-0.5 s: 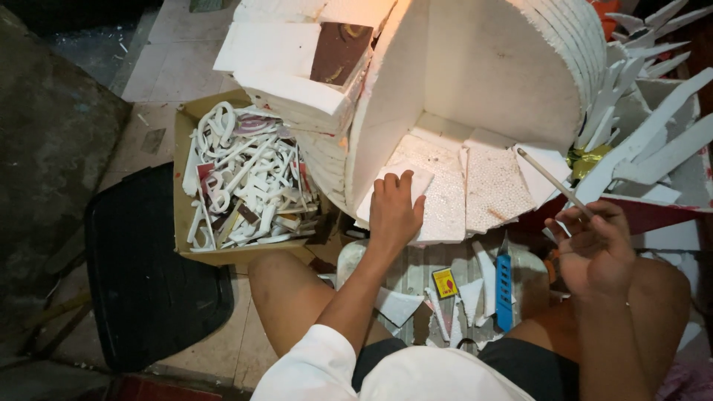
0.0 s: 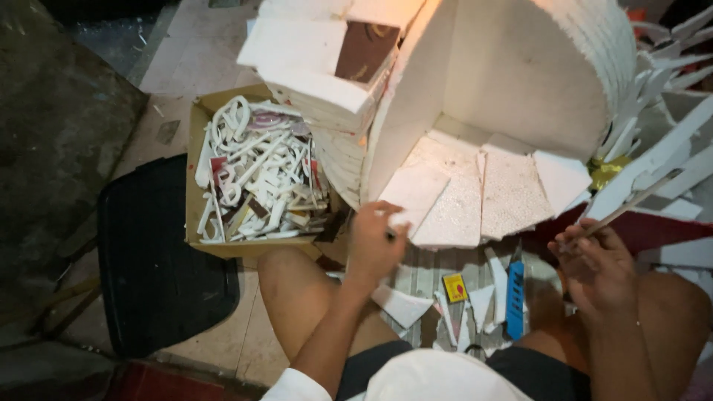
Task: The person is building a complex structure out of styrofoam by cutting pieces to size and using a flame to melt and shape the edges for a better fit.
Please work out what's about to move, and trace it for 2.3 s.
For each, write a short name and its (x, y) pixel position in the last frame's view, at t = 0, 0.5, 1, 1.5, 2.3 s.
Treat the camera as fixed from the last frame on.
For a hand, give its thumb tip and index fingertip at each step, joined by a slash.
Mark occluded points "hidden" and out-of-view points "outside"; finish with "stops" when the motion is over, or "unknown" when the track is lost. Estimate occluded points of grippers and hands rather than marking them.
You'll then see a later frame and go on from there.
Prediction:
thin pale stick: (622, 208) (613, 239) (590, 243) (571, 247) (496, 258)
left hand: (405, 229)/(401, 212) (370, 248)/(372, 256) (417, 288)/(413, 287) (414, 284)/(410, 284) (496, 288)/(487, 259)
right hand: (583, 242)/(586, 220) (562, 261)/(564, 248) (464, 289)/(470, 278) (542, 261)/(547, 255) (479, 291)/(487, 271)

